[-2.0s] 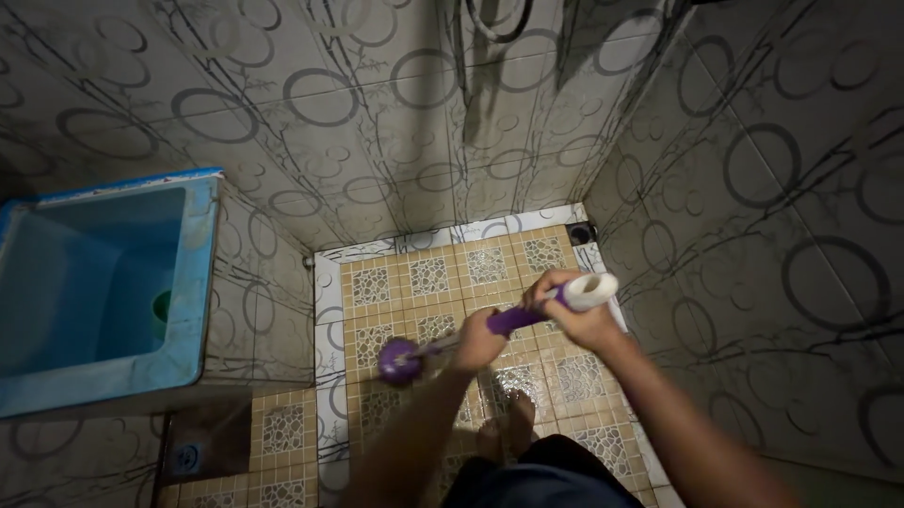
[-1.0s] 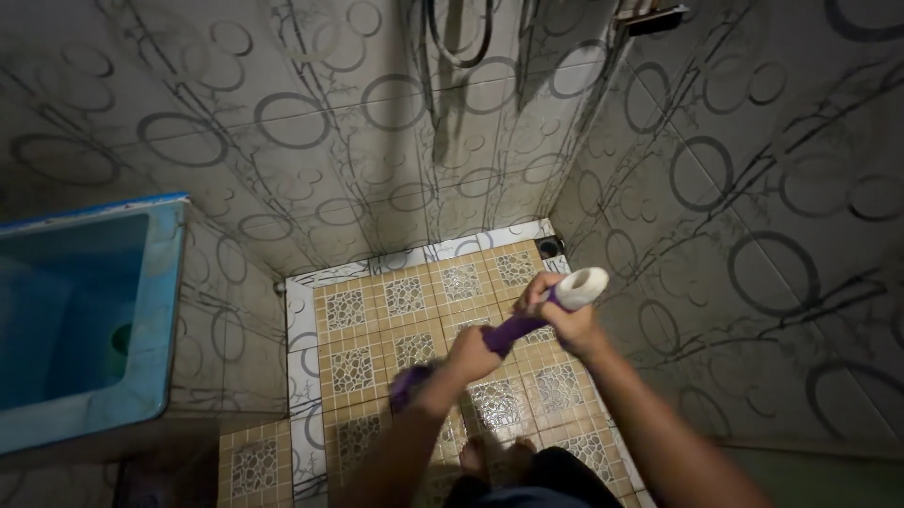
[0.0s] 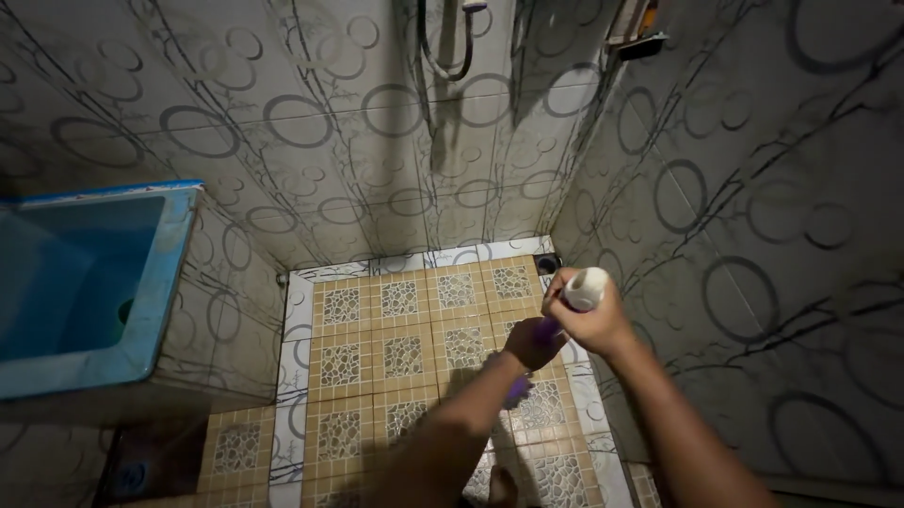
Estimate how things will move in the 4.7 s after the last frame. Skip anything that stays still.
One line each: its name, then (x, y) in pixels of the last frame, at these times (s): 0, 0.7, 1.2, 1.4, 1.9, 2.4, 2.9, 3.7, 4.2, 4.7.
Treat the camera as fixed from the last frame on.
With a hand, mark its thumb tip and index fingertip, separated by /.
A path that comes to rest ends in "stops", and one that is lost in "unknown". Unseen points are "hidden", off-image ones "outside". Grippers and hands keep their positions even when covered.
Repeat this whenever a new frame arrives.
purple spin mop with white handle tip: (544, 333) (473, 364) (475, 370) (518, 351) (525, 358) (448, 376) (518, 341) (500, 358) (453, 376) (522, 373)
left hand: (565, 338)/(560, 330) (481, 377)/(478, 376) (483, 378)/(481, 369) (535, 352)/(530, 347) (550, 364)/(543, 353) (463, 379)/(456, 367) (543, 347)/(536, 338) (517, 361)/(511, 360) (466, 377)/(459, 377) (546, 362)/(548, 350)
right hand: (549, 301)/(551, 302) (502, 336)/(504, 335) (514, 348)/(512, 349) (548, 319)/(548, 322) (520, 338)/(524, 335) (472, 361)/(472, 362) (539, 315)/(541, 320) (516, 340)/(518, 339) (479, 358)/(480, 361) (505, 351)/(515, 346)

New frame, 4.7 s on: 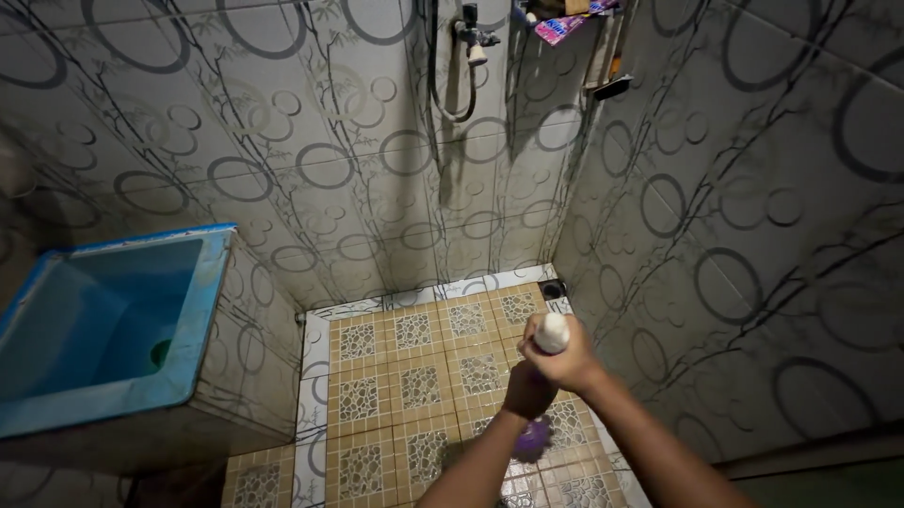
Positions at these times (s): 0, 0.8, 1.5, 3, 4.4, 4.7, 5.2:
purple spin mop with white handle tip: (538, 375) (440, 437) (573, 367) (542, 395) (498, 442) (563, 400) (594, 386)
left hand: (560, 370)/(561, 358) (454, 441)/(448, 439) (586, 361)/(583, 349) (558, 396)/(544, 392) (505, 449)/(500, 448) (581, 405)/(573, 397) (603, 386)/(607, 371)
right hand: (520, 346)/(529, 341) (457, 413)/(460, 413) (561, 332)/(570, 334) (569, 356)/(569, 359) (525, 421)/(531, 421) (577, 366)/(583, 371) (571, 356)/(588, 352)

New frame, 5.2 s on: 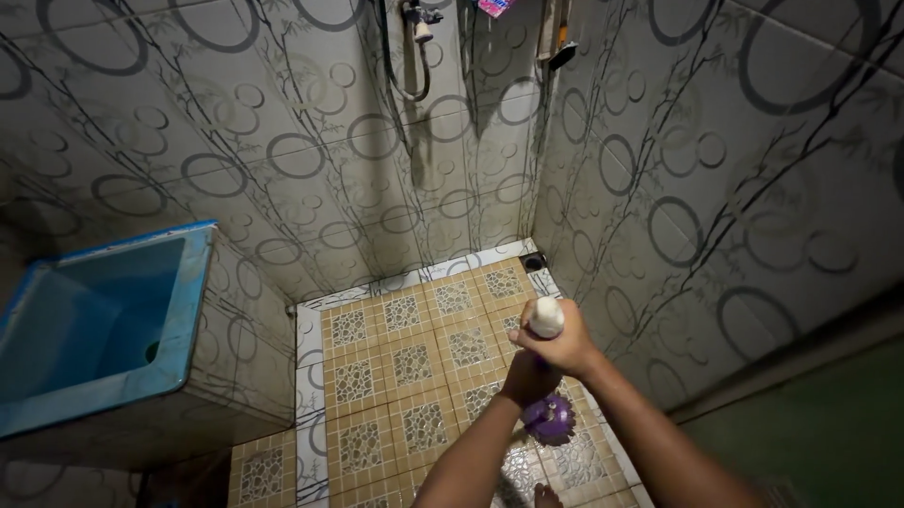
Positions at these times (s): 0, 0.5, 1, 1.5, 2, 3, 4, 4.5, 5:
purple spin mop with white handle tip: (544, 363) (461, 393) (473, 400) (565, 376) (515, 382) (545, 384) (464, 460) (559, 421) (589, 418)
left hand: (559, 361)/(563, 346) (477, 398)/(472, 400) (484, 407)/(481, 406) (582, 378)/(576, 364) (538, 386)/(525, 387) (566, 377)/(558, 370) (473, 464)/(471, 462) (573, 420)/(570, 420) (603, 408)/(600, 417)
right hand: (511, 336)/(527, 331) (473, 356)/(477, 357) (496, 362)/(497, 365) (546, 336)/(555, 330) (529, 340)/(532, 337) (553, 343)/(558, 346) (494, 430)/(497, 429) (575, 385)/(579, 388) (578, 392)/(590, 395)

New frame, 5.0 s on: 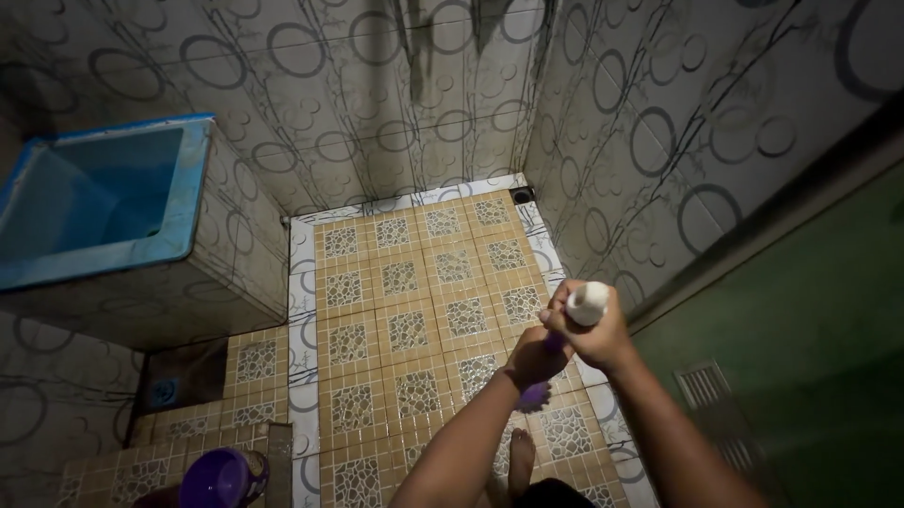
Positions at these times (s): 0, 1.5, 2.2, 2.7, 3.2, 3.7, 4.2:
purple spin mop with white handle tip: (555, 343) (588, 337) (467, 401) (538, 361) (597, 344) (509, 380) (539, 360)
left hand: (572, 338)/(568, 346) (606, 325)/(608, 326) (477, 406)/(473, 408) (551, 368)/(542, 371) (615, 348)/(610, 347) (518, 393)/(512, 387) (549, 370)/(546, 369)
right hand: (545, 313)/(557, 317) (574, 302)/(587, 307) (493, 372)/(495, 370) (573, 324)/(573, 328) (600, 311)/(608, 317) (547, 345)/(548, 347) (579, 327)/(578, 331)

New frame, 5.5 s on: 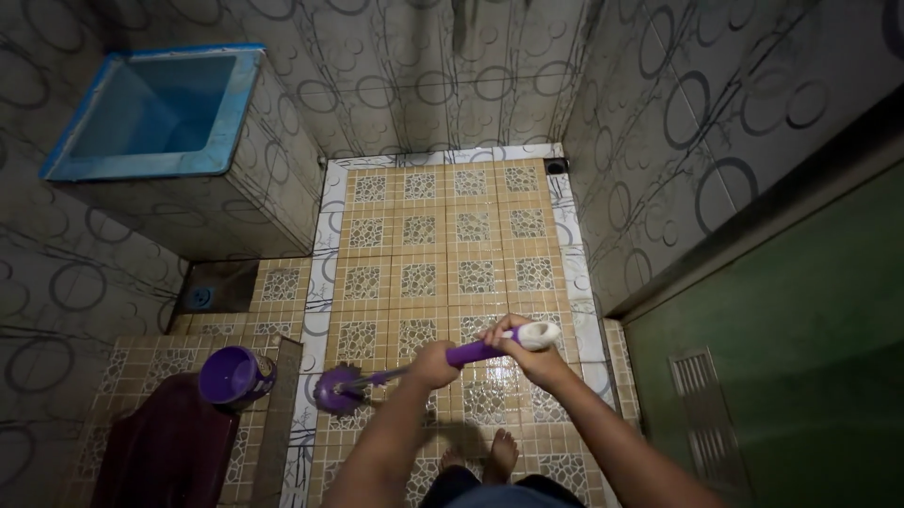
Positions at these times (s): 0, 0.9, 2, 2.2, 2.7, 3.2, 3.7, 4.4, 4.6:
purple spin mop with white handle tip: (455, 357) (528, 328) (455, 322) (518, 322) (544, 301) (455, 289) (451, 255) (544, 225) (535, 224)
left hand: (458, 371)/(459, 363) (557, 327)/(565, 311) (488, 332)/(481, 332) (553, 331)/(558, 321) (570, 305)/(577, 293) (476, 301)/(467, 301) (470, 266)/(465, 266) (566, 231)/(571, 215) (560, 238)/(555, 234)
right hand: (495, 343)/(497, 343) (509, 289)/(523, 294) (467, 291)/(467, 293) (507, 281)/(517, 291) (516, 262)/(528, 263) (479, 260)/(480, 259) (477, 229)/(473, 229) (515, 179)/(527, 179) (527, 175)/(535, 179)

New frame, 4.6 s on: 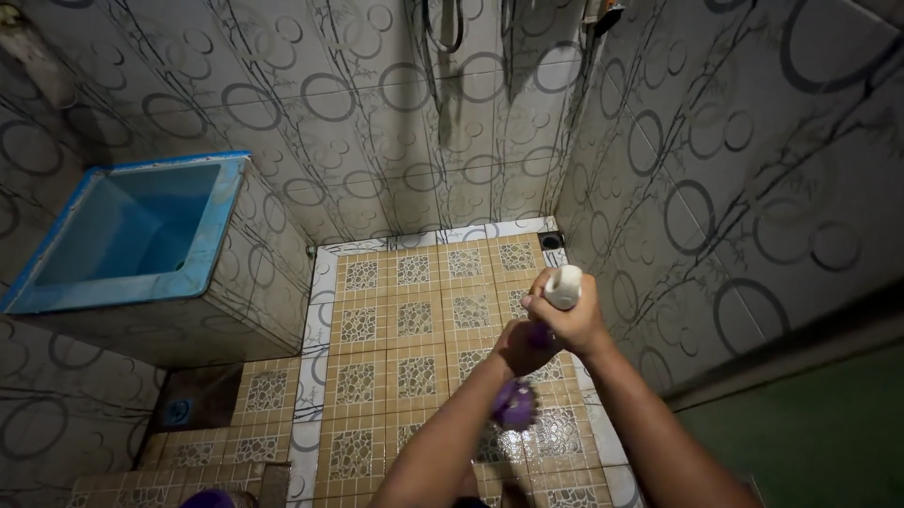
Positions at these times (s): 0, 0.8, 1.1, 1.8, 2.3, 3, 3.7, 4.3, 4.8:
purple spin mop with white handle tip: (538, 337) (481, 362) (540, 344) (487, 344) (454, 372) (483, 381) (441, 386) (490, 390) (411, 379)
left hand: (564, 341)/(556, 335) (496, 372)/(493, 364) (563, 349)/(564, 344) (510, 351)/(502, 352) (466, 386)/(467, 379) (496, 398)/(498, 397) (456, 401)/(456, 392) (508, 403)/(504, 396) (424, 388)/(423, 376)
right hand: (527, 299)/(536, 302) (508, 332)/(507, 334) (546, 306)/(551, 311) (508, 316)/(511, 316) (486, 366)/(486, 365) (533, 399)/(512, 382) (490, 397)/(482, 388) (541, 430)/(538, 390) (447, 412)/(444, 379)

